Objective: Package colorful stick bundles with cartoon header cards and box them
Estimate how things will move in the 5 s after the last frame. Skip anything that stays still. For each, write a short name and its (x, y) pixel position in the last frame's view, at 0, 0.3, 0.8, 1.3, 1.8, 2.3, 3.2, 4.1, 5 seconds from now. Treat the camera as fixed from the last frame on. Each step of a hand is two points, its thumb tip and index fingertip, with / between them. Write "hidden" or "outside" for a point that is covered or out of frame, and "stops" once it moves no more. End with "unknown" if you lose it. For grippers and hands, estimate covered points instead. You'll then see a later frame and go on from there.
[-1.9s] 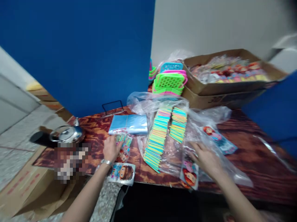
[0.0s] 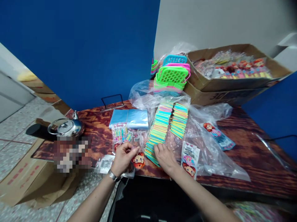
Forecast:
clear bag with cartoon header: (138, 154) (140, 153) (141, 155) (151, 157) (143, 152) (150, 155) (149, 147) (124, 145) (130, 136)
bundle of colorful sticks: (152, 152) (152, 152) (151, 151) (154, 146) (153, 143) (177, 129) (152, 142) (127, 138) (127, 133)
left hand: (138, 148)/(134, 152) (141, 148)/(136, 152) (142, 147)/(137, 152) (153, 146)/(149, 148) (144, 144)/(141, 149) (151, 151)/(148, 152) (153, 150)/(152, 147) (128, 140)/(126, 135) (130, 133)/(127, 126)
right hand: (157, 152)/(155, 150) (157, 150)/(154, 150) (157, 147)/(154, 148) (152, 146)/(148, 147) (156, 145)/(155, 148) (171, 134)/(162, 130) (160, 141)/(156, 131) (183, 143)/(179, 135) (200, 145)/(192, 142)

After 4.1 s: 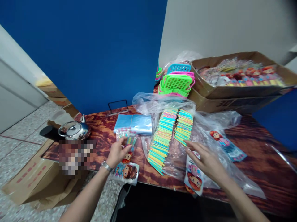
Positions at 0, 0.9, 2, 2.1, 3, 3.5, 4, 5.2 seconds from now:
clear bag with cartoon header: (128, 150) (133, 141) (123, 146) stops
clear bag with cartoon header: hidden (193, 165) (142, 161) (141, 161) (146, 161) (147, 161) (153, 166) (158, 166)
bundle of colorful sticks: (130, 143) (132, 139) (124, 140) stops
bundle of colorful sticks: hidden hidden (156, 157) (156, 157) (159, 149) (158, 151) (159, 152) (180, 141)
left hand: (131, 145)/(129, 140) (134, 138)/(131, 131) (142, 154)/(138, 157) (141, 154)/(137, 157) (146, 154)/(143, 157) (147, 154)/(143, 157) (154, 156)/(150, 157) (160, 163)/(156, 163)
right hand: (187, 152)/(183, 142) (207, 154)/(198, 150) (157, 160)/(158, 156) (158, 159)/(157, 157) (161, 150)/(159, 150) (160, 152)/(159, 154) (156, 153)/(155, 156) (180, 140)/(172, 136)

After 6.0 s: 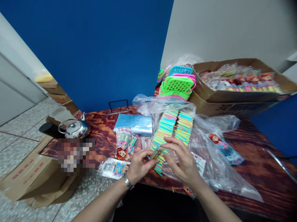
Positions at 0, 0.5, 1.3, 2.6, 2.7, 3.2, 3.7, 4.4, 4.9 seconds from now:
clear bag with cartoon header: (155, 155) (153, 157) (152, 155) (125, 144) stops
clear bag with cartoon header: hidden hidden hidden (192, 170) (182, 167) (158, 167) (142, 157) stops
bundle of colorful sticks: (158, 152) (156, 155) (154, 154) (124, 139) stops
bundle of colorful sticks: hidden hidden hidden hidden hidden hidden (154, 157) (157, 151) (156, 152)
left hand: (157, 160)/(156, 157) (158, 161)/(158, 157) (152, 158)/(151, 159) (166, 159)/(165, 148) (177, 166)/(177, 154) (160, 160)/(157, 162) (141, 150)/(137, 154) stops
right hand: (166, 154)/(162, 146) (161, 158)/(158, 155) (161, 154)/(156, 150) (203, 156)/(198, 153) (199, 155)/(194, 152) (168, 152)/(164, 152) (158, 158)/(157, 157) (161, 152)/(160, 153) (159, 154)/(157, 153)

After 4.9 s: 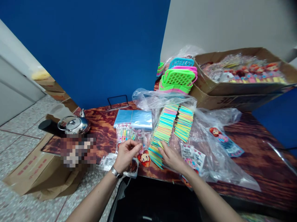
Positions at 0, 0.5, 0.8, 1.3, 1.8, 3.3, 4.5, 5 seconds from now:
clear bag with cartoon header: (143, 151) (143, 151) (143, 152) (160, 178) (161, 182) (159, 156) (131, 146) (127, 142)
bundle of colorful sticks: (156, 146) (155, 150) (157, 145) (167, 143) (166, 157) hidden (133, 139) (127, 136)
left hand: (142, 144)/(138, 148) (141, 144)/(137, 148) (142, 145)/(138, 149) (155, 160)/(153, 160) (155, 163)/(153, 163) (158, 153)/(154, 155) (134, 141)/(135, 143) (125, 135)/(119, 129)
right hand: (159, 148)/(157, 147) (160, 152)/(156, 153) (160, 148)/(159, 149) (162, 144)/(159, 144) (159, 155)/(157, 154) unknown

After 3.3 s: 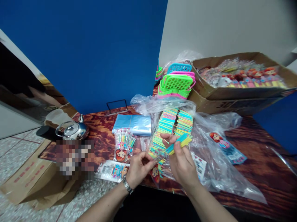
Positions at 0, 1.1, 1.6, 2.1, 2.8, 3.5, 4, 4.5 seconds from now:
clear bag with cartoon header: (156, 165) (126, 156) (126, 149) (128, 149) (122, 146) stops
clear bag with cartoon header: hidden hidden (191, 174) (191, 171) (184, 164) (146, 161) (141, 158) (142, 157)
bundle of colorful sticks: hidden (130, 147) (126, 142) (128, 142) (123, 141) stops
left hand: (156, 160)/(152, 162) (132, 148)/(133, 150) (123, 140)/(118, 135) (123, 139)/(118, 132) (173, 163)/(173, 151) (145, 157)/(141, 160) (136, 153)/(133, 155) (137, 152)/(134, 156)

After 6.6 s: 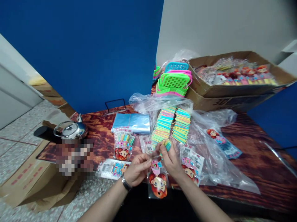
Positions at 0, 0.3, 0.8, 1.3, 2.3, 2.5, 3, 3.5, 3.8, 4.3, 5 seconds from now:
clear bag with cartoon header: (157, 176) (158, 179) (159, 164) (157, 163) (123, 151) (112, 147) (113, 145) (117, 143) stops
clear bag with cartoon header: hidden hidden hidden hidden hidden hidden (188, 168) (187, 164) (187, 163) (177, 163) (140, 152)
bundle of colorful sticks: (167, 146) (166, 154) (181, 140) (169, 145) (124, 142) (114, 140) (115, 138) stops
left hand: (152, 161)/(150, 163) (152, 163)/(151, 164) (158, 161)/(153, 163) (158, 160)/(154, 162) (122, 143)/(122, 145) (113, 140)/(112, 143) (114, 137)/(111, 136) (109, 133)/(105, 130) (126, 136)/(125, 130) (177, 155)/(178, 151) (137, 148)/(133, 151)
right hand: (161, 145)/(159, 147) (157, 154)/(156, 152) (181, 136)/(172, 137) (166, 143)/(160, 141) (167, 150)/(163, 144) (169, 151)/(165, 144) (183, 149)/(180, 143) (190, 149)/(192, 142) (193, 145)/(193, 146) (197, 149)/(193, 148) (156, 159)/(157, 156)

